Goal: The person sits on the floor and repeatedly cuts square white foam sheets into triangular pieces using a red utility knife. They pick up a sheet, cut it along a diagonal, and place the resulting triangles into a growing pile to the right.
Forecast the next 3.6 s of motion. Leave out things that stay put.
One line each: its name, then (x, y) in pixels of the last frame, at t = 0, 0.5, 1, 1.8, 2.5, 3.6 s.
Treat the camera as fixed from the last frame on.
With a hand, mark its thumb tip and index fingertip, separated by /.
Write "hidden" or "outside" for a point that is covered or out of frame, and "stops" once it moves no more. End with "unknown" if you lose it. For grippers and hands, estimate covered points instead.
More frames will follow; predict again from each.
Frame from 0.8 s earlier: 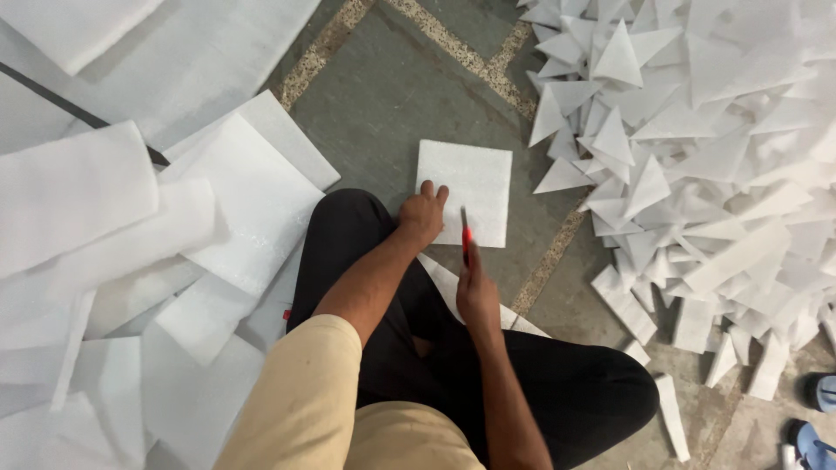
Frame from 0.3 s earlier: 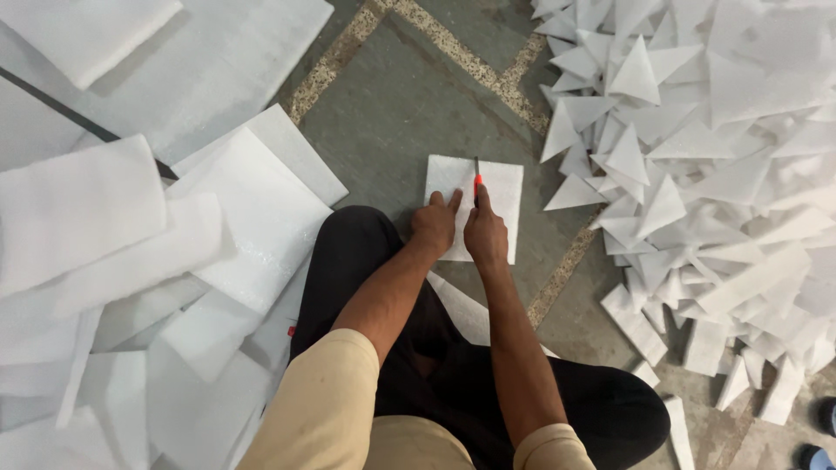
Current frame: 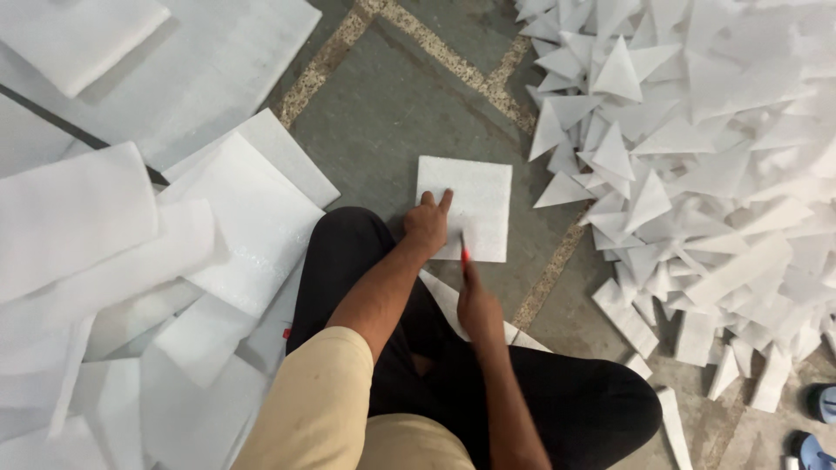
red utility knife: (464, 256) (461, 283) (471, 190) (488, 283) (532, 250) (501, 300)
small white foam sheet: (464, 209) (461, 204) (462, 209) (471, 217) (498, 250) (481, 305)
left hand: (439, 230)/(448, 189) (439, 221)/(443, 206) (440, 222)/(451, 187) (447, 228)/(460, 198) (497, 232)/(485, 203) (476, 282)/(480, 253)
right hand: (466, 284)/(469, 256) (464, 316)/(472, 286) (466, 217)/(477, 191) (486, 312)/(494, 296) (510, 258)/(506, 250) (480, 311)/(501, 290)

